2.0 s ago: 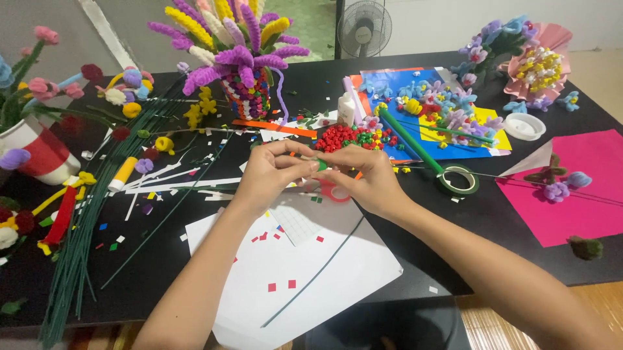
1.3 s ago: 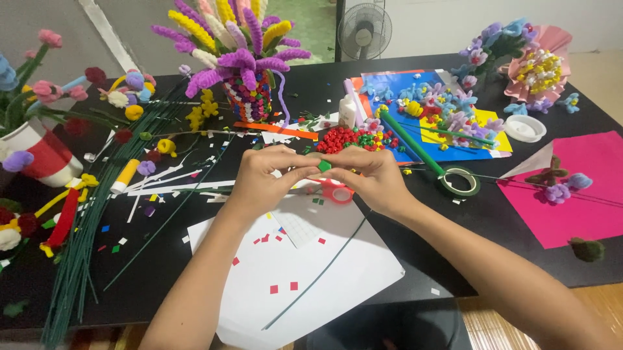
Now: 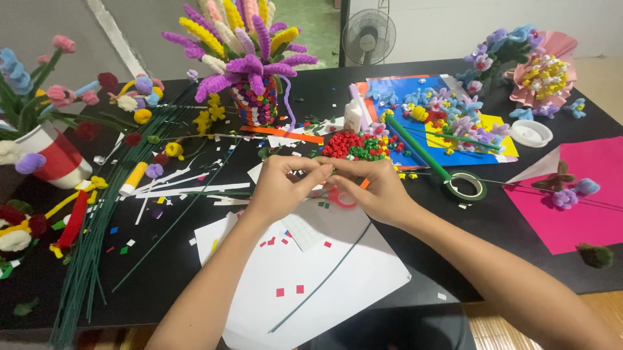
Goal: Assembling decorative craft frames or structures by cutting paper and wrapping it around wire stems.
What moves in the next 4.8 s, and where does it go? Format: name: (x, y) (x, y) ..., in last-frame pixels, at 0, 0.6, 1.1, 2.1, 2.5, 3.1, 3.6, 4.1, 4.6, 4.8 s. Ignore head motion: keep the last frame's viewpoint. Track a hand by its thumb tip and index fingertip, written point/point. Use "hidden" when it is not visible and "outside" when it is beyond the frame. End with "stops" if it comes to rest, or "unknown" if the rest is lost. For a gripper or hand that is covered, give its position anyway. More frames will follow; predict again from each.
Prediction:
left hand: (332, 174)/(335, 174) (330, 168)/(331, 163) (327, 170)/(328, 163) (323, 164)/(326, 163) (333, 168)/(335, 163) (328, 168)/(329, 160) (327, 167)/(330, 163) (329, 170)/(334, 169) (322, 159)/(326, 158) (333, 168)/(337, 168)
right hand: (329, 181)/(319, 157) (331, 176)/(325, 157) (335, 172)/(327, 153) (336, 172)/(324, 151) (333, 174)/(328, 151) (334, 172)/(328, 153) (333, 171)/(326, 153) (334, 177)/(326, 161) (338, 170)/(325, 150) (335, 174)/(322, 151)

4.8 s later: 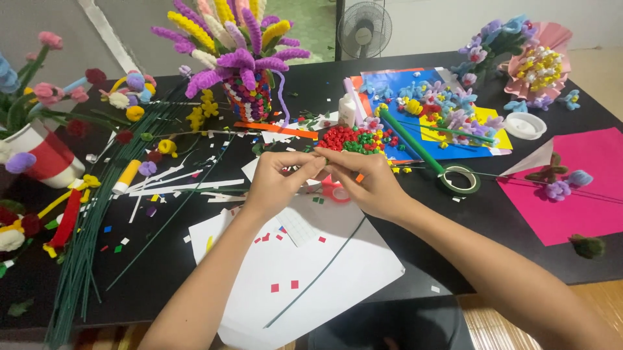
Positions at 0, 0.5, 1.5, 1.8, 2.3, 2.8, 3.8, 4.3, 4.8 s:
small green paper star: (327, 158) (328, 158) (327, 169) (328, 159) (326, 167) (326, 170) (337, 163) (351, 132) hidden
white grid-backed paper sheet: (296, 225) (296, 225) (296, 225) (296, 225) (296, 225) (296, 225) (296, 225) (296, 225) (280, 196)
left hand: (325, 162)/(329, 162) (321, 161)/(323, 153) (321, 167)/(328, 166) (323, 163)/(326, 161) (320, 164)/(324, 161) (320, 168)/(325, 168) (272, 149)/(268, 138) (269, 178)/(243, 149) (260, 165)/(253, 155)
right hand: (327, 168)/(314, 145) (329, 167)/(322, 146) (322, 174)/(314, 158) (328, 168)/(324, 144) (326, 174)/(317, 153) (326, 176)/(318, 157) (332, 175)/(329, 151) (348, 138)/(348, 124) (384, 123)/(373, 106)

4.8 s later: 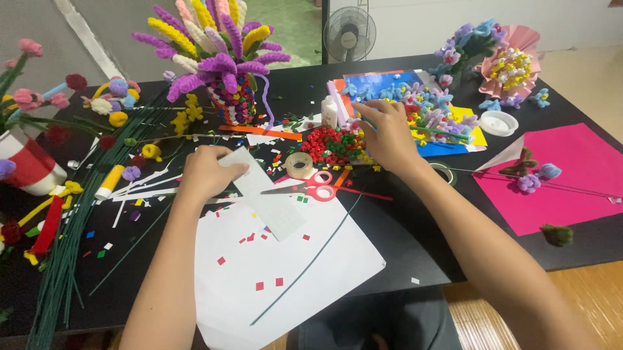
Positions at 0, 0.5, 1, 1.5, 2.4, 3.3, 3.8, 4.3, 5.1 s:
white grid-backed paper sheet: (262, 194) (260, 184) (240, 172) (288, 163) (192, 102) (200, 103) (195, 101) (194, 100) (189, 100)
red-handled scissors: (306, 188) (304, 188) (315, 159) (313, 145) (288, 180) stops
left hand: (243, 166)/(236, 157) (244, 170)/(240, 131) (240, 135)/(237, 132) (295, 155)/(278, 124) (242, 119)/(201, 97) (249, 120)/(220, 107) (243, 119)/(211, 102) (242, 119)/(207, 100) (242, 119)/(213, 103)
right hand: (363, 122)/(352, 106) (317, 194)/(312, 180) (323, 166)/(311, 145) (305, 165)/(311, 146) (295, 193)/(284, 189) (292, 190)/(279, 175) (293, 195)/(282, 175) (292, 194)/(281, 181) (293, 195)/(283, 183)

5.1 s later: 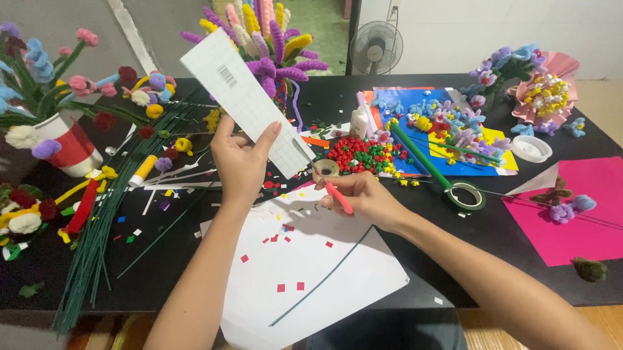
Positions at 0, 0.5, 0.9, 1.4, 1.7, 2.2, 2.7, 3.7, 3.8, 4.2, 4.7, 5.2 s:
white grid-backed paper sheet: (247, 102) (268, 114) (272, 117) (269, 114) (268, 114) (265, 113) (278, 125) (275, 122) (274, 120) (269, 128) (280, 133) (285, 135)
left hand: (282, 123)/(255, 105) (291, 133)/(274, 114) (298, 137)/(272, 106) (294, 135)/(259, 97) (293, 135)/(259, 95) (292, 131)/(256, 96) (300, 139)/(265, 102) (298, 140)/(266, 102) (294, 140)/(267, 105) (288, 129)/(266, 112) (300, 132)/(280, 121) (300, 140)/(283, 130)
right hand: (322, 202)/(312, 189) (328, 196)/(316, 179) (328, 195)/(316, 176) (326, 196)/(315, 176) (325, 197)/(315, 176) (324, 197)/(312, 184) (325, 196)/(314, 185) (319, 198)/(307, 177) (318, 198)/(306, 179) (324, 198)/(313, 182) (329, 198)/(315, 180) (327, 197)/(319, 196)

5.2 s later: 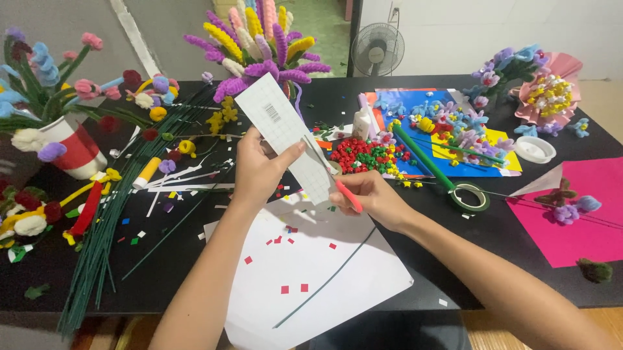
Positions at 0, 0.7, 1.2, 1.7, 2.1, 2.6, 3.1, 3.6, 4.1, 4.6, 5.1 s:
white grid-backed paper sheet: (287, 137) (287, 138) (284, 139) (292, 143) (292, 142) (290, 146) (303, 159) (301, 159) (300, 160) (307, 166) (307, 167)
left hand: (302, 142)/(286, 132) (303, 144)/(285, 127) (295, 134)/(280, 123) (305, 140)/(286, 124) (304, 141)/(286, 122) (296, 133)/(279, 115) (306, 140)/(287, 120) stops
right hand: (330, 199)/(322, 198) (327, 200)/(314, 180) (327, 201)/(313, 180) (326, 198)/(317, 176) (325, 199)/(317, 176) (326, 200)/(318, 178) (327, 198)/(318, 177) (322, 200)/(314, 178) (324, 200)/(316, 181) (322, 196)/(315, 173) (324, 198)/(317, 179)

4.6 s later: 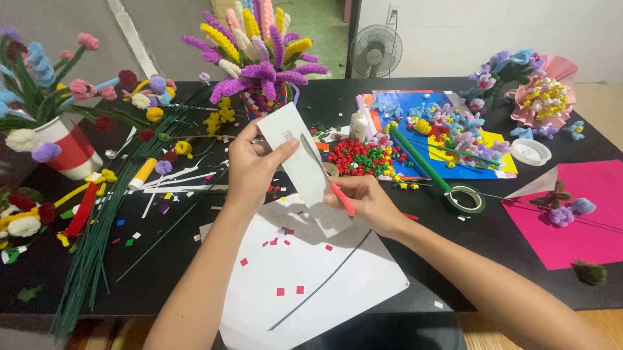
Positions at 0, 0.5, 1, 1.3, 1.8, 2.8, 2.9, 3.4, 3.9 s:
white grid-backed paper sheet: (304, 168) (304, 169) (302, 169) (305, 178) (311, 179) (307, 181) (310, 185) (314, 186) (313, 191)
right hand: (319, 198)/(311, 175) (320, 200)/(314, 181) (321, 202)/(313, 180) (322, 202)/(315, 181) (317, 199)/(309, 178) (318, 201)/(311, 180) (321, 202)/(314, 179) (315, 198)/(308, 182) (316, 198)/(311, 189)

